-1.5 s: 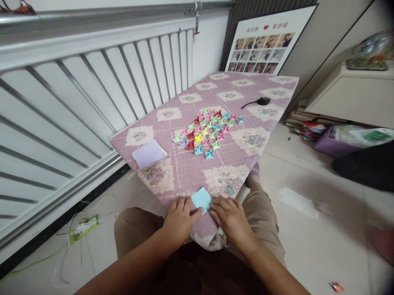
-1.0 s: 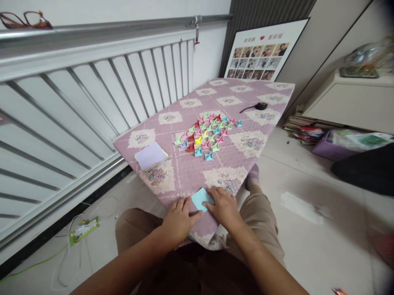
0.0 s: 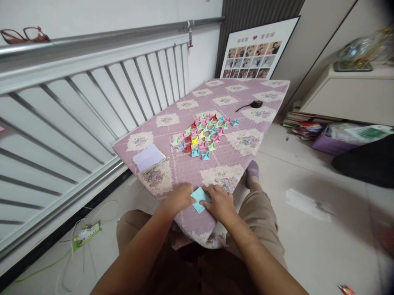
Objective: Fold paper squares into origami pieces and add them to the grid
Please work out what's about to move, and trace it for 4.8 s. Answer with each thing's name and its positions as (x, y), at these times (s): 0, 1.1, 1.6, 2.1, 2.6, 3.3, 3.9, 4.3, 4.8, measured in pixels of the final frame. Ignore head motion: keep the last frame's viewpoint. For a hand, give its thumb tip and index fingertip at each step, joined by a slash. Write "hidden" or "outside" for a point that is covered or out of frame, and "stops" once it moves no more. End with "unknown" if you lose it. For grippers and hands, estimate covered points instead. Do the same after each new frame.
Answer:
left hand: (193, 200)/(192, 195) (190, 198)/(189, 200) (190, 210)/(191, 210) (188, 206)/(187, 209) (189, 204)/(186, 207) (190, 204)/(185, 206) (186, 206)/(186, 205) (189, 215)/(193, 208) (188, 209)/(191, 206)
right hand: (203, 201)/(204, 191) (201, 196)/(198, 199) (202, 208)/(202, 208) (202, 202)/(208, 207) (202, 201)/(208, 206) (197, 209)/(194, 203) (198, 211)/(195, 203) (196, 211)/(194, 199) (199, 208)/(193, 196)

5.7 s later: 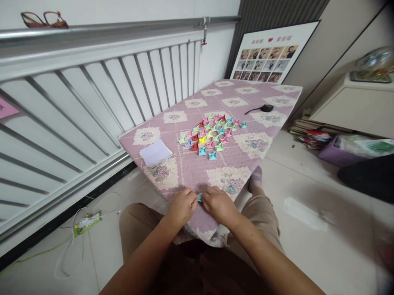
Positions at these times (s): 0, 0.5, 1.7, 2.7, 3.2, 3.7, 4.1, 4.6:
light blue origami paper: (200, 197) (201, 188) (206, 194) (209, 201) (210, 197) (210, 199) (205, 200) (206, 200)
left hand: (194, 198)/(197, 202) (198, 198)/(202, 191) (203, 199)/(202, 199) (202, 205)/(200, 205) (205, 209)/(201, 191) (206, 204)/(192, 185) (205, 201)/(206, 191) (205, 201)/(207, 189)
right hand: (203, 199)/(204, 201) (207, 191)/(206, 193) (211, 192)/(212, 196) (211, 197)/(209, 198) (213, 195)/(207, 190) (213, 198)/(207, 190) (209, 199)/(205, 193) (209, 198)/(206, 192)

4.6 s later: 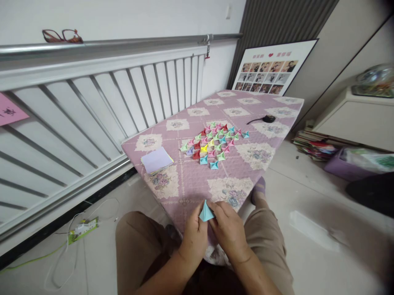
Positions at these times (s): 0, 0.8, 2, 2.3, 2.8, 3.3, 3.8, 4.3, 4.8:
left hand: (205, 213)/(207, 200) (200, 215)/(207, 204) (198, 212)/(204, 214) (197, 213)/(199, 219) (201, 210)/(203, 216) (200, 218)/(208, 211) (202, 213)/(200, 216) (204, 207)/(199, 213) (205, 212)/(202, 217)
right hand: (208, 210)/(206, 203) (209, 212)/(204, 204) (208, 214)/(203, 204) (211, 219)/(200, 213) (207, 218)/(206, 223) (209, 217)/(208, 221) (208, 214)/(210, 221) (206, 213)/(207, 216) (205, 231)/(200, 225)

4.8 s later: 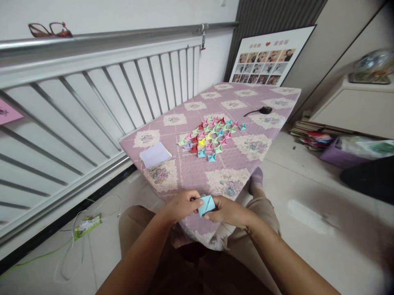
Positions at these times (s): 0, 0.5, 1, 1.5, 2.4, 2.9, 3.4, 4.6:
light blue origami paper: (206, 205) (212, 189) (213, 189) (213, 191) (210, 194) (210, 193) (207, 193) (206, 202)
left hand: (203, 202)/(200, 206) (203, 195)/(200, 194) (207, 197)/(206, 200) (206, 200)/(205, 200) (201, 198)/(204, 202) (204, 199)/(204, 203) (203, 200)/(202, 203) (199, 207)/(199, 211)
right hand: (204, 218)/(199, 213) (206, 195)/(206, 195) (208, 194)/(208, 197) (205, 197)/(203, 195) (202, 200)/(202, 201) (203, 201)/(203, 204) (205, 198)/(204, 201) (207, 195)/(207, 201)

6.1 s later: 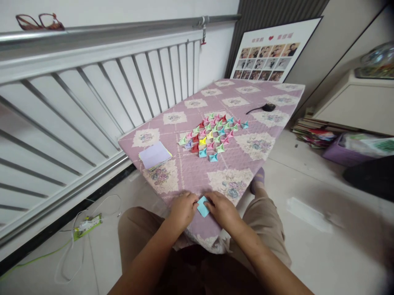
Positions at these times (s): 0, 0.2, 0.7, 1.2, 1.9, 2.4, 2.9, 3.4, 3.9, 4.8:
left hand: (196, 204)/(199, 203) (196, 204)/(198, 202) (197, 204)/(199, 203) (197, 205)/(198, 206) (198, 219)/(204, 210) (198, 222)/(204, 210) (198, 221)/(204, 212) (199, 211)/(199, 209) (200, 208)/(197, 201) (198, 208)/(198, 208)
right hand: (207, 203)/(204, 200) (208, 205)/(204, 199) (209, 206)/(209, 205) (208, 206)/(210, 212) (213, 217)/(206, 209) (212, 220)/(208, 211) (207, 205)/(205, 207) (207, 206)/(206, 207) (208, 206)/(210, 195) (206, 206)/(203, 203)

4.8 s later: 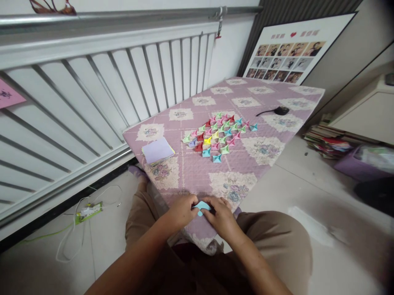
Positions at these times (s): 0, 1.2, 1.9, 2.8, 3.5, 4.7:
light blue origami paper: (202, 207) (201, 207) (199, 207) (201, 205) (199, 207) (196, 201)
left hand: (196, 207)/(196, 208) (194, 211)/(193, 213) (195, 207)/(190, 210) (198, 231)/(201, 208) (195, 211)/(200, 207) (194, 203)/(200, 200)
right hand: (204, 207)/(201, 203) (206, 211)/(208, 213) (205, 205)/(210, 211) (200, 226)/(200, 208) (204, 210)/(201, 205) (202, 205)/(201, 204)

